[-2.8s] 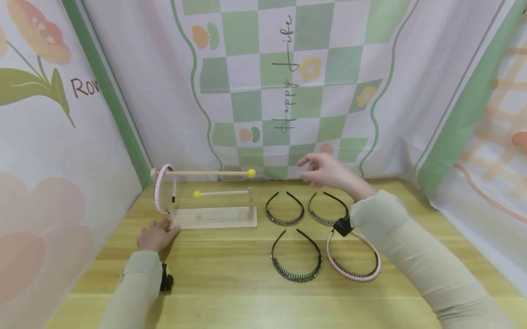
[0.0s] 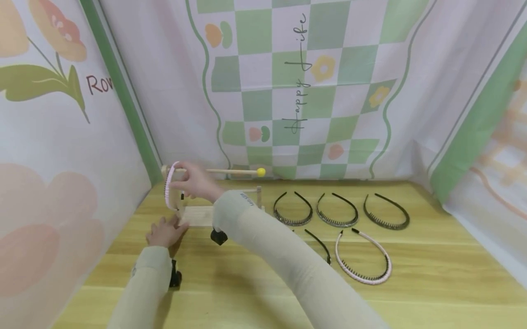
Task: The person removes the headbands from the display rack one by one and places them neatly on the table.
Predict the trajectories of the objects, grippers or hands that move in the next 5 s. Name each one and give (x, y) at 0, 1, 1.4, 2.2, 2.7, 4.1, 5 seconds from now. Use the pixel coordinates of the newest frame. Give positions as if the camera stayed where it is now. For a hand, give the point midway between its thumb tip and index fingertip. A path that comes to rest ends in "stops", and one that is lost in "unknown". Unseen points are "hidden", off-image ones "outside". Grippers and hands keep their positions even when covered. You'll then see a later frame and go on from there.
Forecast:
pink toothed headband: (171, 185) (171, 185) (173, 186) (187, 181) (214, 162) (278, 157) (334, 161)
right hand: (182, 177) (174, 181) (176, 181) (195, 174) (226, 155) (300, 151) (360, 157)

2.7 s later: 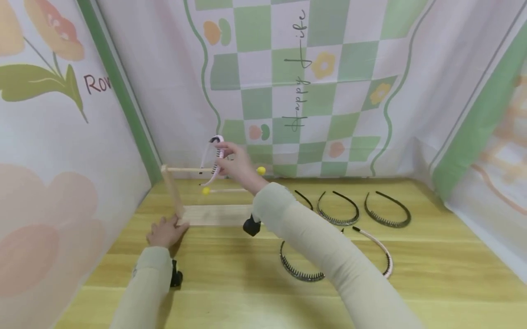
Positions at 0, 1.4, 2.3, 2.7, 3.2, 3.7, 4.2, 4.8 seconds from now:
pink toothed headband: (213, 161) (279, 156) (337, 159) (361, 169) (393, 184) (410, 199) (418, 215) (433, 232)
right hand: (226, 154) (300, 149) (361, 155) (386, 167) (415, 184) (432, 201) (437, 218) (452, 233)

